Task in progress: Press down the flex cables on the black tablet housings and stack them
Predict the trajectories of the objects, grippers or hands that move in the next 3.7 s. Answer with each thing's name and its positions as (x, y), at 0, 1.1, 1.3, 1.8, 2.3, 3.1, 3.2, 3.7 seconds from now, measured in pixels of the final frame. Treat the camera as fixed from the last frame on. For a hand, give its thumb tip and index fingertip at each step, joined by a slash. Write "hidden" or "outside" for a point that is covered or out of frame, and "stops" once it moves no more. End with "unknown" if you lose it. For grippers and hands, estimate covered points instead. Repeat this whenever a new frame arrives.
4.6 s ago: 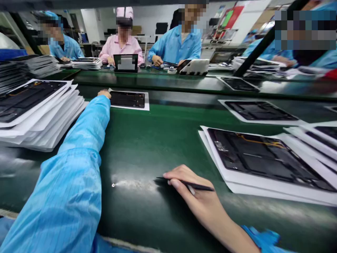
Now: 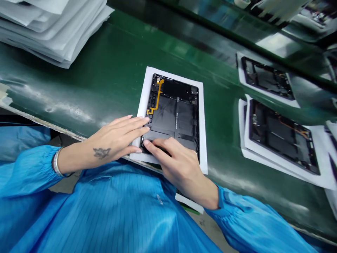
black tweezers: (164, 152) (246, 183) (205, 192) (184, 197) (184, 159) (205, 170) (202, 170) (201, 182)
black tablet housing on white sheet: (173, 118) (178, 120) (180, 120) (179, 120) (178, 118) (182, 120) (183, 120) (186, 122)
left hand: (139, 148)/(148, 130) (134, 142)/(144, 135) (135, 150)/(145, 146) (134, 150)/(146, 145) (144, 153)/(149, 146) (145, 149)/(146, 146) (150, 150)/(150, 147) (145, 145)/(161, 145)
right hand: (158, 149)/(146, 142) (206, 164)/(190, 139) (180, 179)/(166, 161) (168, 170)/(161, 158) (162, 149)/(153, 150) (178, 157)/(171, 156) (178, 158)/(172, 157) (177, 167)/(169, 163)

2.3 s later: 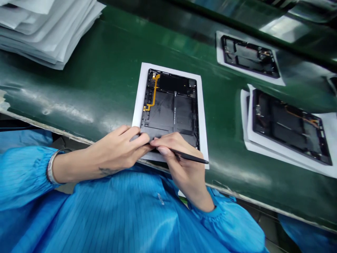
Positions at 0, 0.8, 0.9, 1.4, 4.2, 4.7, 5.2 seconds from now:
black tweezers: (180, 154) (202, 164) (199, 163) (199, 176) (251, 178) outside (291, 214)
black tablet housing on white sheet: (171, 112) (170, 113) (170, 112) (170, 113) hidden (110, 50) (110, 50)
black tablet housing on white sheet: (250, 56) (250, 56) (250, 56) (250, 56) (308, 15) (237, 142) (247, 139)
left hand: (141, 150)/(146, 143) (142, 145)/(144, 143) (147, 146)/(148, 144) (142, 142)/(158, 141) (302, 0)/(282, 7) (208, 201)/(209, 158) (169, 144)/(161, 146)
right hand: (158, 145)/(149, 146) (176, 152)/(168, 152) (176, 153)/(169, 153) (175, 162)/(166, 158) (236, 176)/(216, 171) (263, 229)/(241, 194) (244, 180)/(224, 170)

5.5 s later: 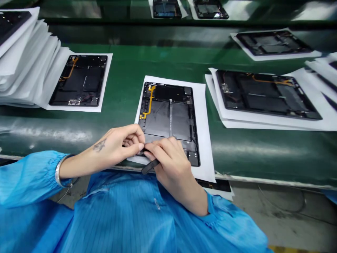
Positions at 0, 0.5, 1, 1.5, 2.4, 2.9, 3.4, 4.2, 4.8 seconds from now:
black tweezers: (151, 166) (153, 167) (150, 175) (143, 176) (158, 153) hidden hidden (172, 200) (186, 193)
black tablet housing on white sheet: (170, 123) (169, 123) (169, 122) (167, 122) (161, 120) (158, 119) (158, 120) (157, 125) (159, 122)
left hand: (143, 145)/(141, 146) (137, 144)/(140, 144) (135, 145)/(134, 147) (126, 148)/(134, 146) (135, 152)/(145, 138) (135, 151)/(144, 139) (135, 151)/(143, 138) (123, 150)/(136, 145) (130, 152)/(143, 148)
right hand: (151, 150)/(144, 149) (152, 151)/(144, 155) (149, 154)/(140, 148) (143, 158)/(137, 148) (159, 154)/(138, 145) (151, 154)/(138, 148) (140, 154)/(143, 156) (149, 179)/(143, 163) (163, 164)/(154, 159)

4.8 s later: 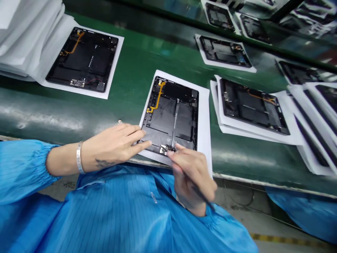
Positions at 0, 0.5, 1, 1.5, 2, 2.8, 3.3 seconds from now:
black tweezers: (194, 187) (175, 156) (198, 167) (185, 185) (190, 174) (177, 153) (198, 166)
black tablet housing on white sheet: (172, 117) (172, 116) (174, 116) (175, 118) (181, 120) (172, 115) (174, 116)
left hand: (136, 144)/(149, 141) (144, 147)/(145, 142) (140, 145)/(148, 142) (148, 150)/(154, 144) (144, 144)/(146, 143) (135, 146)/(147, 145) (139, 145)/(143, 143)
right hand: (170, 159)/(164, 153) (155, 147)/(148, 147) (172, 153)/(165, 153) (167, 162)/(160, 161) (169, 159)/(163, 157) (157, 146)/(151, 146) (173, 153)/(167, 153)

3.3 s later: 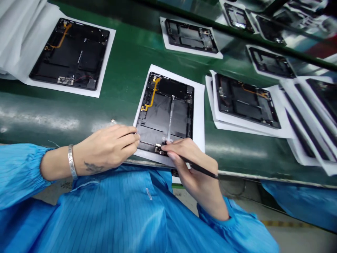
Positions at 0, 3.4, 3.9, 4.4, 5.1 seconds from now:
black tweezers: (192, 164) (233, 177) (183, 164) (149, 162) (154, 159)
black tablet housing on white sheet: (167, 115) (75, 50) stops
black tablet housing on white sheet: (191, 36) hidden (188, 126) (178, 123) (193, 123)
left hand: (132, 145)/(138, 143) (150, 146)/(155, 141) (139, 153)/(134, 152) (142, 140)/(135, 145) (144, 140)/(144, 144)
right hand: (167, 152)/(162, 152) (212, 162)/(199, 155) (168, 149)/(155, 143) (145, 146)/(140, 150) (148, 144)/(144, 151)

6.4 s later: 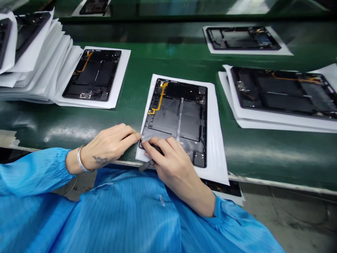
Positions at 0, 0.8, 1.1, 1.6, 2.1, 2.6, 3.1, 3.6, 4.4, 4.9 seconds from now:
black tweezers: (147, 164) (182, 148) (171, 148) (182, 150) (198, 153) (223, 158) (185, 195) (201, 201) (183, 159) (213, 171)
left hand: (132, 142)/(139, 139) (145, 149)/(157, 131) (146, 152)/(158, 131) (147, 151)/(158, 133) (149, 150)/(159, 132) (133, 142)/(145, 132) (137, 152)/(147, 145) (142, 150)/(152, 147) (141, 151)/(152, 147) (145, 150)/(150, 147)
right hand: (151, 151)/(143, 143) (174, 149)/(153, 139) (167, 148)/(152, 141) (159, 155)/(150, 143) (157, 157)/(149, 147) (196, 141)/(188, 120) (161, 169)/(158, 160) (180, 168)/(170, 158) (161, 151)/(156, 154) (185, 158)/(178, 158)

